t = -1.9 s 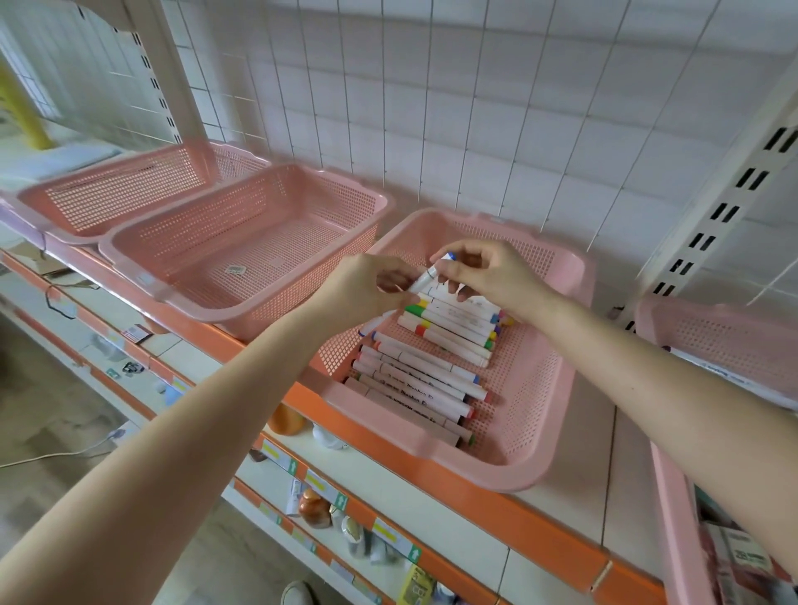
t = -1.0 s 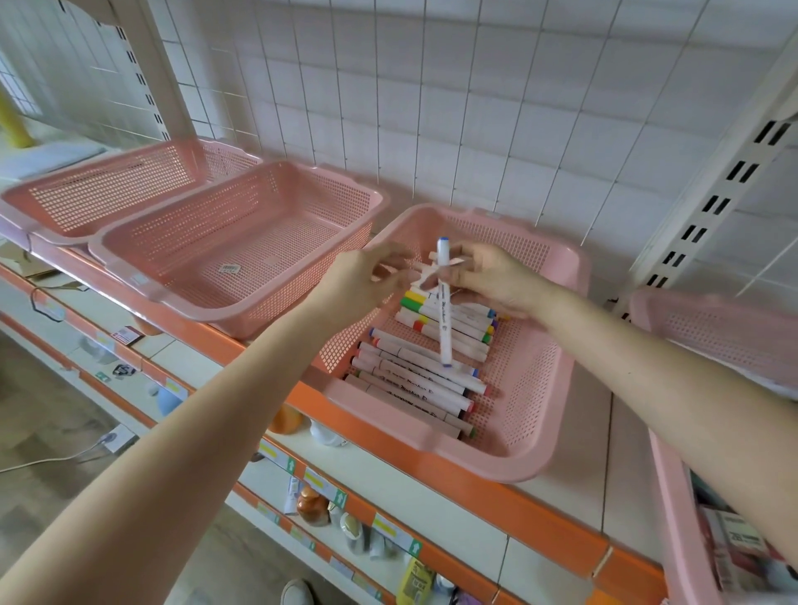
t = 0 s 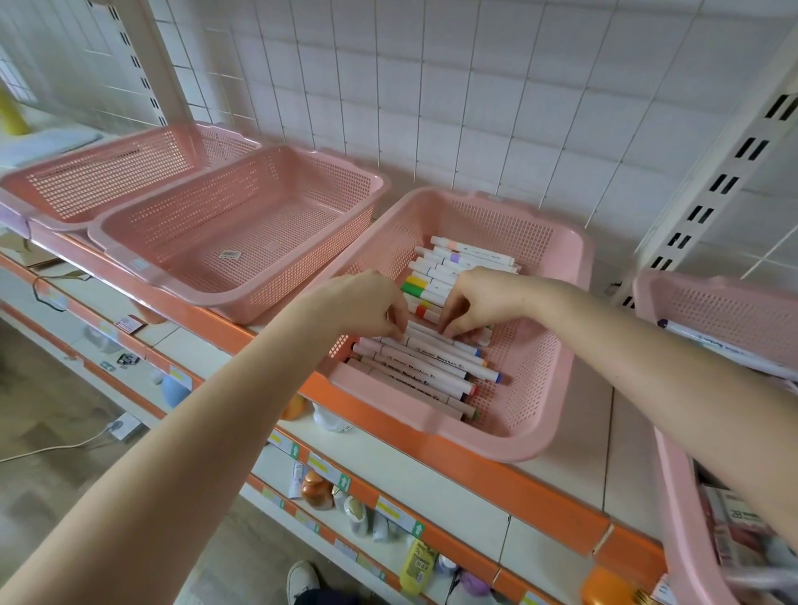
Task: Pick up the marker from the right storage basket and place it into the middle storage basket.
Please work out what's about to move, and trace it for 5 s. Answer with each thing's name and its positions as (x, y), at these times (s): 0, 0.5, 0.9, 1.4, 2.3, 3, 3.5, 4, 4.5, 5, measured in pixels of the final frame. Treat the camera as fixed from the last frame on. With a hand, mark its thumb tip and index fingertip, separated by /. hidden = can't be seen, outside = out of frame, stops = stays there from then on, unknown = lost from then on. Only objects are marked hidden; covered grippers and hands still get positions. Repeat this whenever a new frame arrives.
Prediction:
white marker with orange ends: (439, 344) (434, 362) (434, 362) hidden hidden hidden hidden hidden hidden hidden
white marker with black tip: hidden hidden hidden hidden (762, 482) (749, 487) (760, 489) outside (680, 305) (439, 293)
white marker with gray band: hidden hidden hidden hidden hidden outside outside outside (786, 294) (509, 278)
white marker with blue ends: (444, 338) (444, 349) (435, 362) (421, 353) stops
left hand: (404, 332)/(406, 330) (405, 335)/(409, 330) (408, 340)/(406, 339) (408, 330)/(416, 331) (792, 432)/outside (751, 428)/(779, 445) (751, 446)/outside outside (622, 275)/(629, 267) (408, 283)/(414, 273)
right hand: (442, 336)/(436, 334) (447, 346)/(438, 343) (439, 361)/(432, 360) (449, 326)/(440, 323) outside outside outside outside outside/(775, 235) (503, 232)/(497, 221)

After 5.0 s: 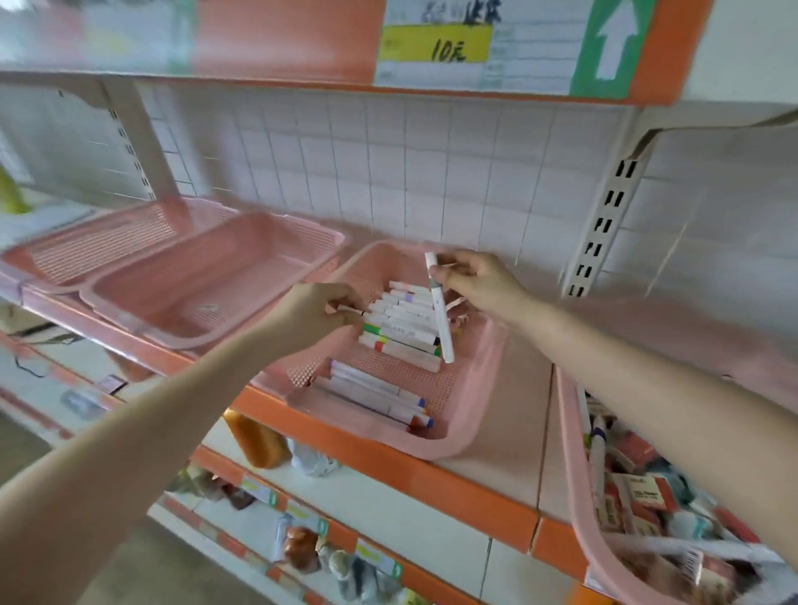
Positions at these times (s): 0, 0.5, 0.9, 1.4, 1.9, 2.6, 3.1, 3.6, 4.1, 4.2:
white marker with black tip: (384, 326) (372, 354) (368, 352) (360, 317) (368, 340) (359, 319) (373, 312) (407, 297) hidden hidden
white marker with gray band: (440, 309) (409, 333) (409, 335) (418, 295) (422, 295) hidden hidden hidden (404, 305) (404, 305)
left hand: (357, 319)/(362, 311) (349, 342)/(354, 335) (347, 340)/(350, 334) (332, 314)/(330, 306) (344, 330)/(346, 324) (339, 315)/(339, 309) (343, 323)/(346, 304) (344, 325)/(350, 306) (340, 387)/(354, 374) (334, 380)/(352, 375)
right hand: (430, 272)/(426, 264) (402, 307)/(401, 298) (405, 333)/(395, 317) (414, 283)/(403, 291) (414, 293)/(416, 292) (381, 324)/(373, 324) (391, 313)/(389, 310) (398, 303)/(402, 294) (374, 396)/(377, 392) (374, 396)/(376, 393)

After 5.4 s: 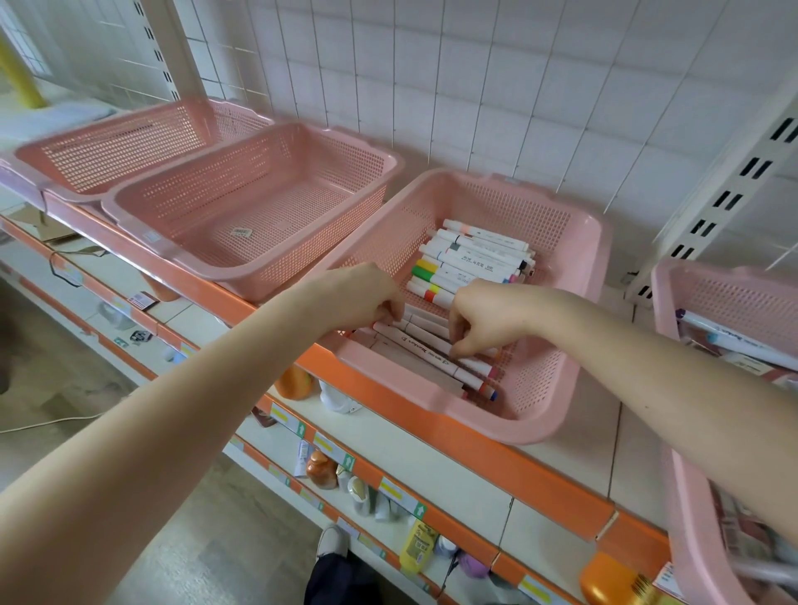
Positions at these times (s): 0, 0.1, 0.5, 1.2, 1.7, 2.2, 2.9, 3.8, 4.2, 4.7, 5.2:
white marker with orange ends: (443, 347) (444, 344) (442, 343) (447, 336) (450, 325) (442, 324) (443, 339) stops
white marker with blue ends: (438, 338) (438, 338) (438, 338) (438, 338) (438, 338) (438, 338) (438, 338) (439, 311) (443, 313) (448, 317) (446, 345)
left hand: (384, 312)/(399, 318) (385, 308)/(402, 311) (386, 310)/(402, 317) (376, 308)/(399, 316) (387, 308)/(399, 313) (391, 301)/(401, 300) (391, 308)/(404, 305) (392, 301)/(413, 285) (392, 291)/(405, 287) (391, 300)/(407, 295) (390, 316)/(409, 315)
right hand: (446, 353)/(453, 351) (449, 350)/(454, 351) (443, 344)/(463, 352) (447, 343)/(458, 341) (452, 332)/(472, 335) (445, 328)/(449, 336) (446, 339)/(440, 337) (465, 325)/(472, 321) (446, 319)/(445, 306) (448, 319)/(445, 313) (444, 356)/(444, 341)

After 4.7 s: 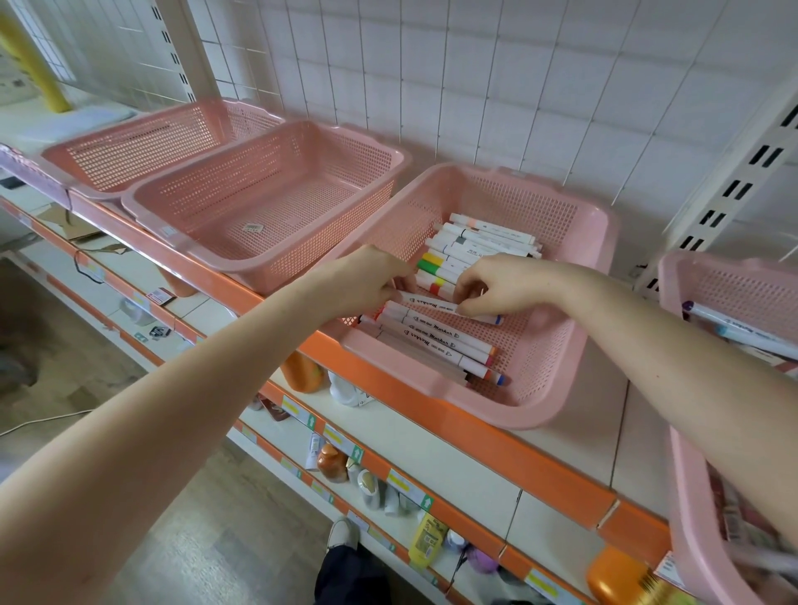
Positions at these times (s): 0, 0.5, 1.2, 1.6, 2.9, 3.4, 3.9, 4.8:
white marker with blue ends: (449, 307) (447, 334) (445, 338) (444, 339) (448, 333) stops
left hand: (396, 292)/(413, 288) (395, 308)/(414, 307) (404, 306)/(417, 300) (386, 304)/(410, 313) (396, 296)/(417, 296) unknown
right hand: (452, 311)/(450, 305) (447, 347)/(449, 333) (435, 338)/(434, 332) (447, 338)/(453, 335) (437, 314)/(436, 312) (433, 343)/(432, 341) (436, 354)/(439, 350) (480, 281)/(483, 275)

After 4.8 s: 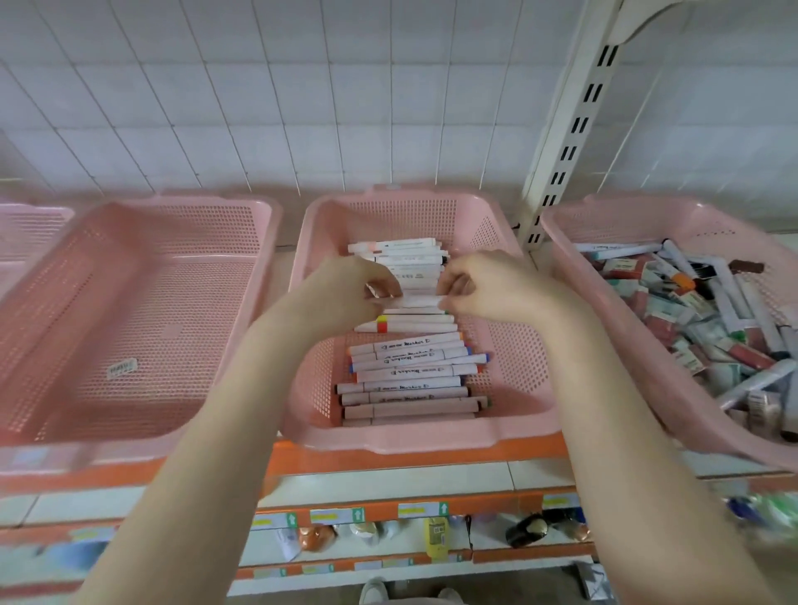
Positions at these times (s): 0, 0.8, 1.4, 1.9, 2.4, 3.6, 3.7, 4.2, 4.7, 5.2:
left hand: (388, 302)/(400, 296) (386, 340)/(393, 326) (381, 360)/(389, 349) (401, 327)/(402, 327) (388, 331)/(396, 322) (379, 344)/(386, 343) (377, 343)/(385, 343) (370, 340)/(384, 342) (365, 329)/(381, 322) (372, 323)/(385, 307)
right hand: (438, 306)/(436, 299) (444, 340)/(439, 325) (410, 388)/(411, 384) (430, 385)/(430, 382) (433, 334)/(427, 330) (414, 404)/(406, 404) (414, 396)/(407, 396) (412, 394)/(414, 396) (446, 333)/(436, 322) (454, 317)/(447, 303)

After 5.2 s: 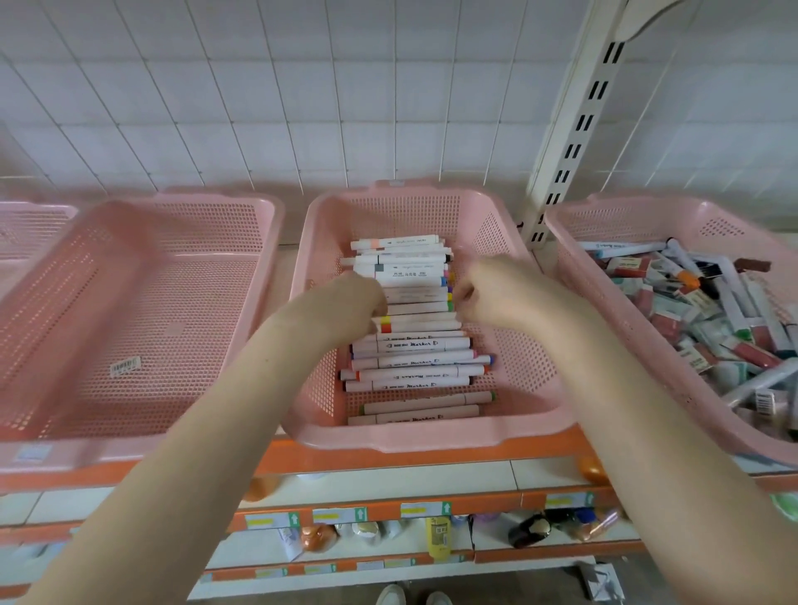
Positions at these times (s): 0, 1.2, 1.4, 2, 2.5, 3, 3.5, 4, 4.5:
white marker with dark green ends: hidden (791, 390) (788, 391) (764, 275) (552, 201) (456, 263) (427, 351) stops
white marker with bright green ends: hidden hidden hidden (712, 259) (479, 196) (336, 239) (361, 258) (377, 236) (404, 240)
left hand: (375, 321)/(388, 305) (711, 315)/(746, 339) (721, 316)/(757, 331) (674, 244)/(692, 229) (447, 171)/(451, 157) (300, 224)/(302, 208) (325, 242)/(325, 228) (334, 230)/(330, 214) (349, 261)/(355, 239)
right hand: (458, 314)/(451, 300) outside/(797, 342) (791, 349)/(796, 346) (776, 244)/(792, 206) (535, 163)/(520, 146) (437, 260)/(408, 263) (415, 344)/(408, 336) (433, 258)/(416, 249) (447, 239)/(437, 226)

